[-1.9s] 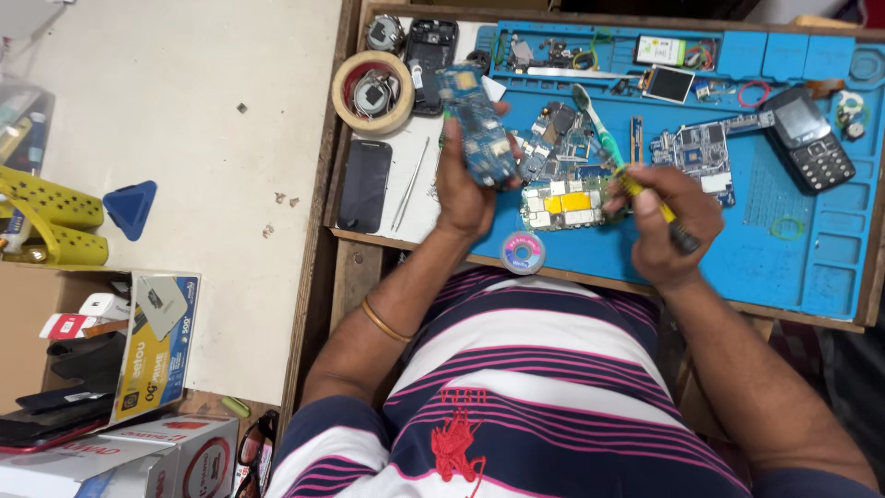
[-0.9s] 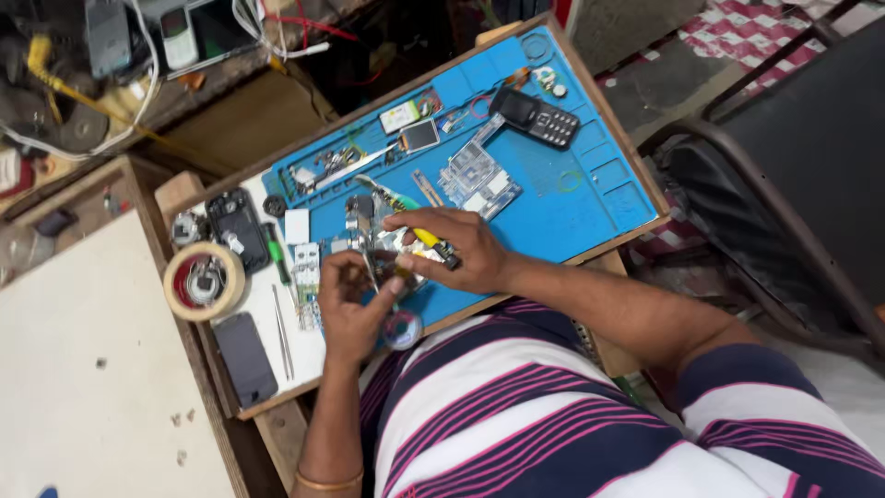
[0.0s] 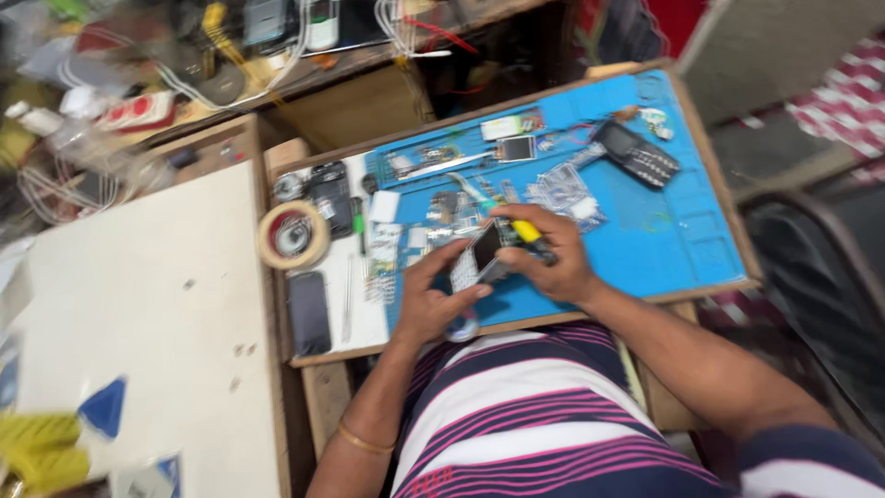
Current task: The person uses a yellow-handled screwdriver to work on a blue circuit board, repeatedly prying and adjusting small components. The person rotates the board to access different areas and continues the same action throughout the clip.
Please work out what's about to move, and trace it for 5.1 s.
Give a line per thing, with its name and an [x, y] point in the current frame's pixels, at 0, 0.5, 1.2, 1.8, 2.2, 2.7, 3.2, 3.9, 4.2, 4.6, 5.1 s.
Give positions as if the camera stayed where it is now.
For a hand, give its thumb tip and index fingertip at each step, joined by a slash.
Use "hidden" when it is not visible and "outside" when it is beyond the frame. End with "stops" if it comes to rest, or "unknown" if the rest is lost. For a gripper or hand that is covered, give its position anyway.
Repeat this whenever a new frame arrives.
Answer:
blue phone circuit board with screen and keypad: [477, 259] [482, 254] [488, 243] [491, 248] [491, 246] [441, 220] [437, 223] stops
yellow-handled screwdriver: [524, 230] [524, 236] [522, 234] [506, 234] [508, 236] [511, 232] [504, 245] [486, 275] [488, 272] [490, 282] [498, 266]
left hand: [488, 292]/[469, 239] [490, 291]/[473, 237] [490, 288]/[477, 241] [494, 295]/[478, 244] [494, 293]/[479, 239] [436, 247]/[449, 229] [401, 240]/[453, 257] [396, 238]/[445, 247] [399, 235]/[449, 249] [402, 237]/[448, 245] [398, 235]/[446, 253]
right hand: [502, 255]/[496, 213] [497, 263]/[493, 222] [497, 261]/[493, 220] [489, 274]/[485, 231] [489, 275]/[485, 231] [502, 253]/[489, 217] [502, 250]/[488, 229] [483, 278]/[471, 258] [482, 278]/[468, 261] [483, 285]/[471, 273] [491, 268]/[480, 257]

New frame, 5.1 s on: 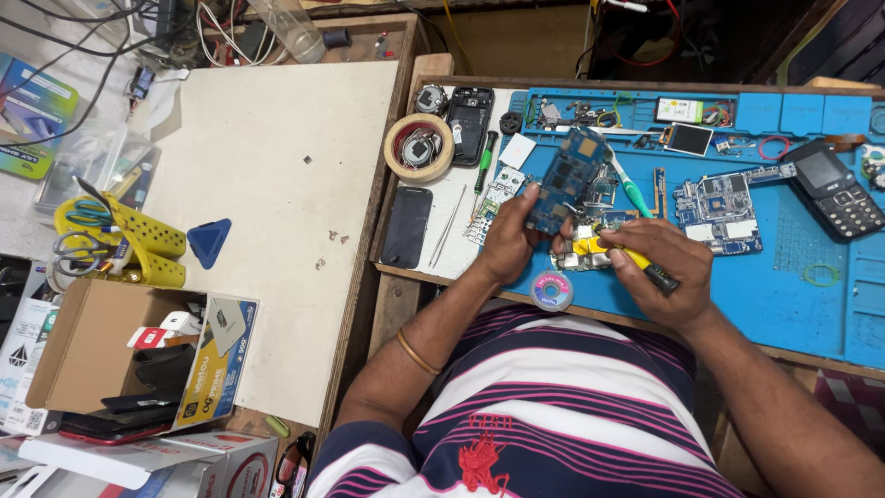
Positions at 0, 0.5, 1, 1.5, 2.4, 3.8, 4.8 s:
yellow-handled screwdriver: [625, 252] [664, 228] [659, 229] [665, 230] [645, 243] [635, 247] [662, 227]
left hand: [529, 182]/[566, 219] [541, 190]/[569, 233] [538, 188]/[572, 224] [540, 190]/[577, 227] [577, 231]/[585, 174] [573, 216]/[579, 172] [548, 206]/[582, 196]
right hand: [615, 251]/[609, 235] [663, 226]/[653, 214] [654, 229]/[647, 217] [656, 227]/[650, 220] [635, 242]/[632, 225] [627, 245]/[621, 229] [655, 226]/[644, 212]

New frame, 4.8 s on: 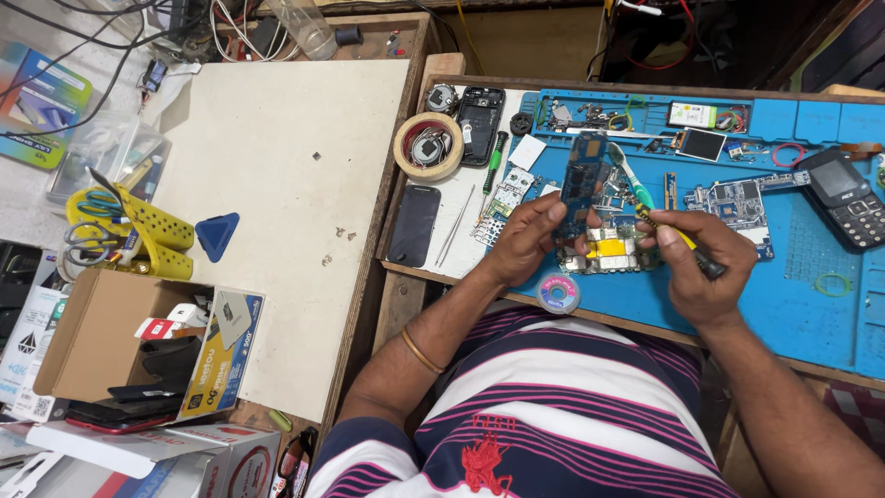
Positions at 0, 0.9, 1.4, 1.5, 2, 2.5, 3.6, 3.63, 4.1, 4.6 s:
blue phone circuit board with screen and keypad: [581, 184] [575, 183] [580, 191] [580, 192] [589, 195] [616, 226] [587, 226] [588, 225] [585, 223] [579, 224]
yellow-handled screwdriver: [672, 232] [668, 238] [665, 242] [667, 239] [686, 225] [643, 251] [626, 253] [626, 253] [626, 256] [620, 260]
left hand: [557, 208]/[591, 199] [538, 188]/[586, 195] [542, 193]/[589, 205] [542, 191]/[592, 205] [554, 207]/[598, 222] [591, 245]/[595, 258] [570, 216]/[569, 219] [569, 216]/[569, 218] [566, 212]/[566, 214] [564, 206]/[565, 214]
right hand: [665, 231]/[654, 216] [659, 234]/[651, 221] [655, 240]/[650, 229] [656, 240]/[651, 225] [674, 225]/[663, 209] [619, 250]/[620, 242] [605, 254]/[608, 250] [604, 255]/[608, 251] [601, 257]/[608, 257] [598, 262]/[603, 261]

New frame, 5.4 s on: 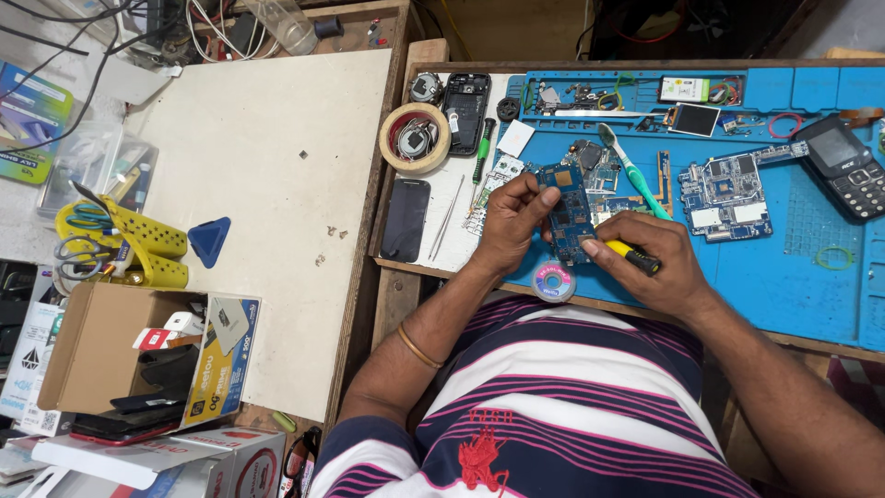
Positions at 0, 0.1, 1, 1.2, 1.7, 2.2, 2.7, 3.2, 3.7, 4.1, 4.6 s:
left hand: [552, 192]/[549, 206] [553, 192]/[549, 206] [554, 191]/[562, 195] [553, 192]/[562, 192] [555, 191]/[561, 195] [535, 174]/[547, 182] [547, 181]/[556, 187] stops

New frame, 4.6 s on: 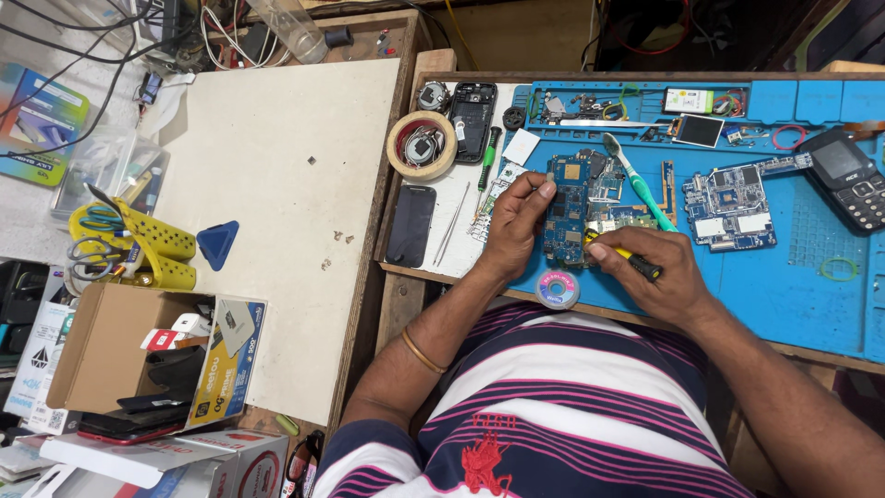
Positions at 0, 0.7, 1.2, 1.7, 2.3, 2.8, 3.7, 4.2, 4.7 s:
yellow-handled screwdriver: [614, 248] [615, 245] [611, 256] [612, 254] [616, 252] [643, 229] [635, 243] stops
left hand: [548, 187]/[561, 193] [551, 190]/[563, 195] [559, 196]/[566, 198] [554, 200]/[556, 211] [557, 199]/[558, 211] [563, 197]/[572, 183] [546, 190]/[556, 191] [545, 189]/[558, 189] [551, 196]/[565, 181]
right hand: [595, 255]/[592, 250] [594, 255]/[593, 250] [588, 264]/[598, 263] [590, 261]/[596, 259] [595, 256]/[597, 263] [633, 233]/[632, 198] [627, 244]/[618, 229] stops

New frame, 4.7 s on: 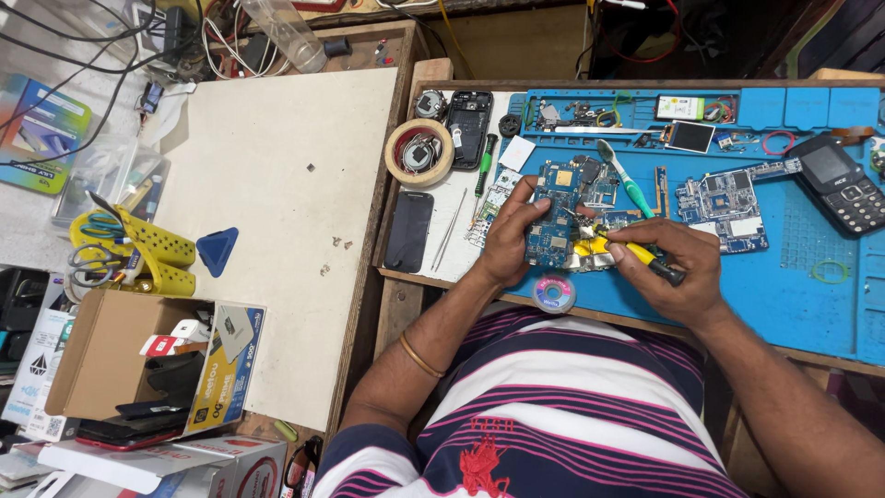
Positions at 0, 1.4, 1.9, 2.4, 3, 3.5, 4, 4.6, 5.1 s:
blue phone circuit board with screen and keypad: [555, 214] [554, 219] [550, 212] [549, 212] [546, 207] [555, 215] [561, 219] [564, 196] [564, 194]
yellow-handled screwdriver: [632, 248] [623, 253] [616, 262] [626, 253] [616, 259] [625, 256] [633, 245] [632, 250] [640, 252]
left hand: [546, 202]/[560, 186] [536, 192]/[563, 187] [533, 190]/[558, 178] [527, 191]/[560, 192] [522, 185]/[557, 192] [533, 192]/[568, 194] [539, 192]/[575, 198] [545, 190]/[557, 182] [546, 193]/[551, 171]
right hand: [617, 252]/[615, 238] [609, 255]/[607, 244] [605, 263]/[601, 251] [612, 255]/[610, 240] [603, 263]/[600, 249] [608, 258]/[605, 245] [618, 241]/[620, 223] [614, 250]/[611, 236] [620, 247]/[616, 235]

